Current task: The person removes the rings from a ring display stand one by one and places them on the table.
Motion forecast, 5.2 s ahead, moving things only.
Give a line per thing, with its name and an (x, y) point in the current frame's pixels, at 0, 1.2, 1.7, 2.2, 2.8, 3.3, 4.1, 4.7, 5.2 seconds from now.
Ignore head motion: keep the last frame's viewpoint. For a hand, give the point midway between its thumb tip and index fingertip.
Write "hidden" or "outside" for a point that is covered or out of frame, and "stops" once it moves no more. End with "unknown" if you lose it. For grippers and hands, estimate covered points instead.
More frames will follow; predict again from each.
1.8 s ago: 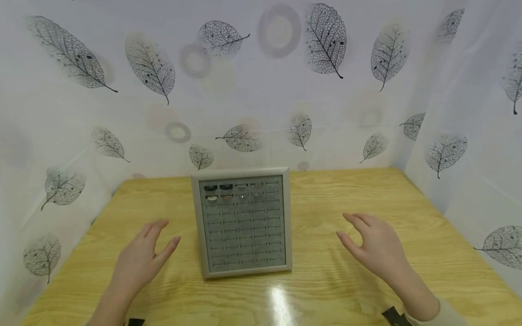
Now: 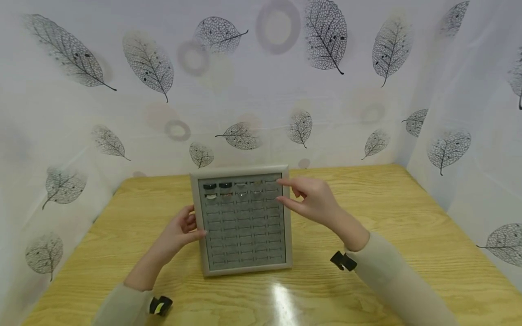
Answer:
thin gold ring: (256, 183) (257, 183) (257, 183) (257, 182) (265, 183) (294, 191) (306, 218) (307, 230) (307, 232)
right hand: (277, 193) (258, 184) (257, 182) (257, 183) (265, 184) (295, 196) (307, 220) (308, 233) (308, 235)

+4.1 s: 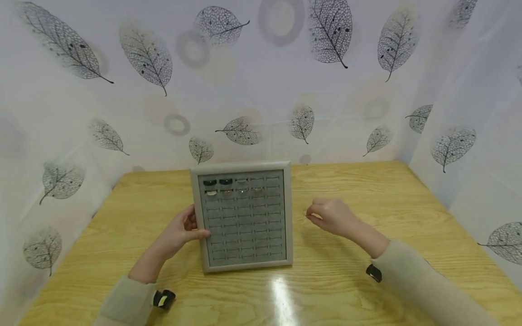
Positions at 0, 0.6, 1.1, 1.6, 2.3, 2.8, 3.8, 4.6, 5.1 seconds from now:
thin gold ring: (308, 216) (308, 228) stops
right hand: (308, 218) (309, 230) (309, 233) (309, 233) (310, 217) (311, 208) (274, 199) (255, 193) (255, 191)

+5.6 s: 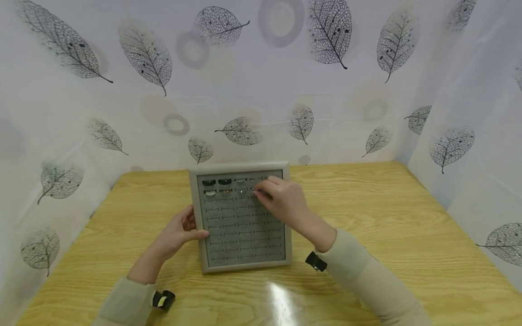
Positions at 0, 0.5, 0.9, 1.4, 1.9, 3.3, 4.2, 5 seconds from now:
thin silver ring: (254, 190) (256, 191) (258, 192) (271, 194) (297, 204) (317, 219) (319, 227) (319, 228)
right hand: (255, 192) (257, 193) (259, 195) (272, 199) (297, 205) (319, 220) (321, 230) (322, 231)

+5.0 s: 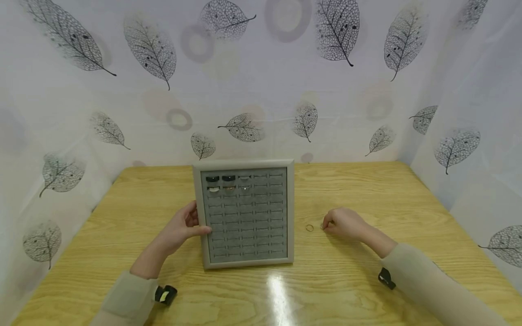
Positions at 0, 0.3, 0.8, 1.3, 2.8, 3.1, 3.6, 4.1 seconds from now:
right hand: (324, 230) (325, 230) (323, 230) (324, 226) (307, 206) (297, 202) (277, 196) (262, 191)

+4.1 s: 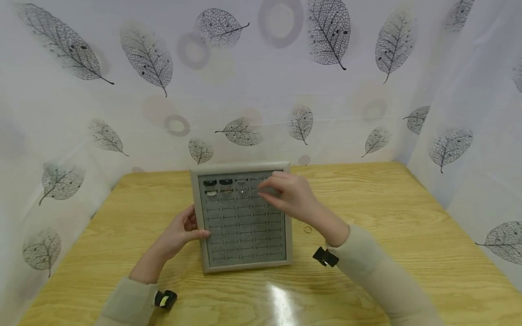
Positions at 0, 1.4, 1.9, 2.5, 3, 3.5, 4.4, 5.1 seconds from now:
wide silver ring: (241, 181) (240, 182) (241, 182) (242, 184) (257, 190) (289, 193) (305, 223) (310, 241)
right hand: (258, 193) (239, 181) (241, 183) (244, 184) (258, 192) (290, 196) (305, 226) (310, 244)

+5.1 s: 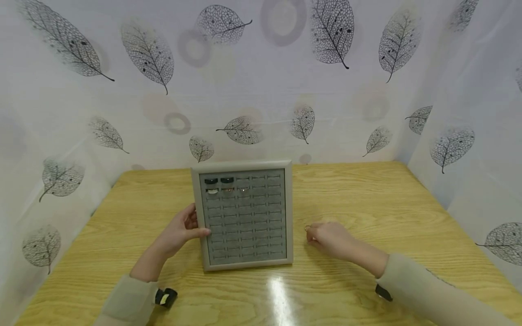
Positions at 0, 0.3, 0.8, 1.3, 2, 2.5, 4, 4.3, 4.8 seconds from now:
right hand: (311, 243) (311, 245) (313, 245) (311, 240) (303, 220) (280, 208) (242, 192) (243, 192) (246, 194)

